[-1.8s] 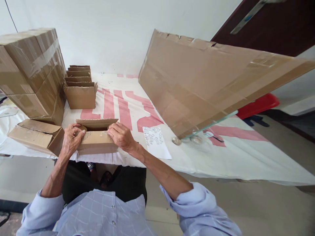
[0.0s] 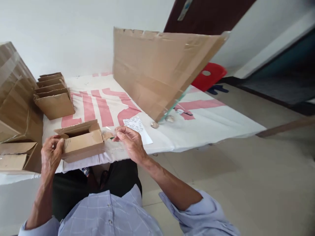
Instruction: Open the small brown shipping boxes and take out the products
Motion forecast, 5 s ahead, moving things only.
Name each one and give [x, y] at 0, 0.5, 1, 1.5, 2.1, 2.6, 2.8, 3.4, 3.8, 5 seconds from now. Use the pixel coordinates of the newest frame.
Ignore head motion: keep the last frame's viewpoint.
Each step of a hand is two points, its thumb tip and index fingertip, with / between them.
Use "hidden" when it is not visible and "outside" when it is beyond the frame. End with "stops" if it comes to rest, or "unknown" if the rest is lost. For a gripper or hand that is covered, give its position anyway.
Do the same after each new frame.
small brown shipping box with printed flap: [83, 142] [75, 139] stops
strip of packing tape: [108, 136] [125, 138] [152, 138] [181, 141] [183, 133] [179, 134] [175, 134] [170, 128] [167, 122] [161, 117]
crumpled ball of tape: [155, 125] [155, 125] [155, 125] [158, 119] [164, 122] [170, 127] [170, 125] [166, 125] [165, 120] [162, 116]
left hand: [62, 139]/[62, 145] [125, 139]/[118, 137] [160, 138]/[151, 140] [156, 118]/[157, 116] [167, 125]/[163, 119] [177, 127]/[173, 123] [183, 129]/[170, 122] [177, 123]/[165, 122] [172, 117]/[158, 116] [157, 118]/[168, 103]
right hand: [116, 132]/[117, 136] [135, 131]/[135, 136] [161, 136]/[154, 137] [190, 137]/[183, 142] [192, 128]/[186, 133] [182, 129]/[182, 133] [177, 128]/[180, 134] [178, 123]/[170, 127] [174, 120]/[169, 122] [170, 114]/[163, 120]

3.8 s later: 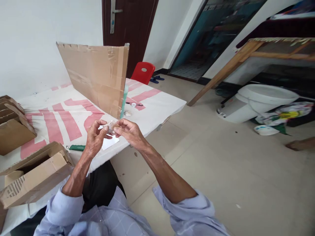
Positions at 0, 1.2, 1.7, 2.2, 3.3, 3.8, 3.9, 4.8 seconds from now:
small brown shipping box with printed flap: [37, 174] [37, 174] [37, 174] [37, 174] [37, 174] [37, 174] [37, 174] [47, 178]
strip of packing tape: [114, 128] [106, 127] [107, 126] hidden hidden hidden hidden hidden
crumpled ball of tape: [110, 128] [102, 128] [105, 129] [104, 128] [112, 133] [119, 124] [120, 124] [118, 132]
left hand: [110, 126]/[105, 125] [100, 129]/[103, 115] [102, 129]/[106, 121] [105, 126]/[104, 125] [112, 128]/[113, 133] [101, 153]/[105, 149] [89, 158]/[93, 153] [15, 188]/[25, 177]
right hand: [113, 128]/[115, 128] [108, 124]/[110, 128] [109, 122]/[107, 130] [109, 124]/[105, 130] [112, 130]/[113, 136] [121, 121]/[122, 126] [121, 122]/[121, 127] [59, 173]/[55, 168]

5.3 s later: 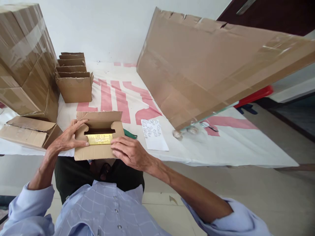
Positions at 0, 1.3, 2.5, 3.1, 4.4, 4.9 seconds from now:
small brown shipping box with printed flap: [98, 136] [93, 143] hidden hidden hidden hidden
yellow snack box: [100, 139] [96, 131] [112, 120] [96, 108] [97, 114] [86, 124]
left hand: [89, 143]/[89, 123] [84, 147]/[74, 117] [92, 133]/[85, 105] [80, 114]/[77, 98] [78, 119]/[80, 112] [72, 130]/[77, 123]
right hand: [113, 150]/[110, 152] [110, 131]/[104, 128] [143, 111]/[132, 90] [119, 108]/[109, 96] [117, 116]/[112, 103] [101, 124]/[97, 115]

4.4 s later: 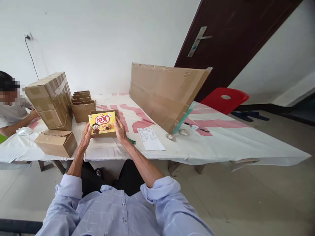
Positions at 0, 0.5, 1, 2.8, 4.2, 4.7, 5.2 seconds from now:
small brown shipping box with printed flap: [106, 133] [106, 133] [106, 133] [116, 115] hidden [86, 109] [91, 104]
yellow snack box: [102, 123] [95, 133] [95, 134] [87, 117] hidden hidden hidden
row of open brown boxes: [83, 103] [83, 103] [83, 103] [83, 103] hidden [86, 96] [89, 94]
left hand: [90, 126]/[91, 123] [85, 134]/[88, 132] [85, 134]/[89, 134] [82, 120]/[80, 115] unknown
right hand: [115, 120]/[112, 115] [106, 130]/[103, 126] [105, 131]/[104, 127] [126, 120]/[129, 120] [126, 139]/[125, 136] [128, 143]/[127, 139] [129, 142]/[128, 140]

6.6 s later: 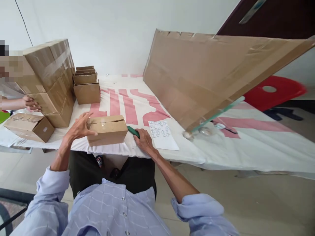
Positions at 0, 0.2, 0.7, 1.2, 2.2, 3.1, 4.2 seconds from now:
green utility knife: [133, 132] [133, 131] [137, 119] [108, 121] [126, 113] hidden [130, 133]
left hand: [99, 135]/[96, 113] [92, 140]/[89, 118] [96, 143]/[89, 128] [97, 141]/[91, 127] [96, 142]/[91, 127] [95, 139]/[95, 126] [89, 128]/[90, 136]
right hand: [135, 136]/[133, 131] [134, 135]/[133, 130] [141, 123]/[137, 120] [109, 121]/[110, 123] [124, 112]/[129, 113] [113, 127]/[111, 125] [91, 131]/[90, 135]

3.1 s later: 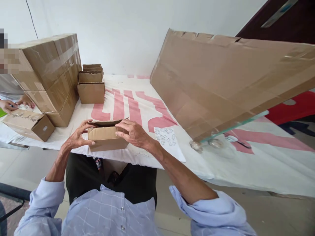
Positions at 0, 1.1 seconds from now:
left hand: [96, 144]/[97, 129] [91, 132]/[91, 140]
right hand: [117, 132]/[114, 129] [93, 134]/[91, 138]

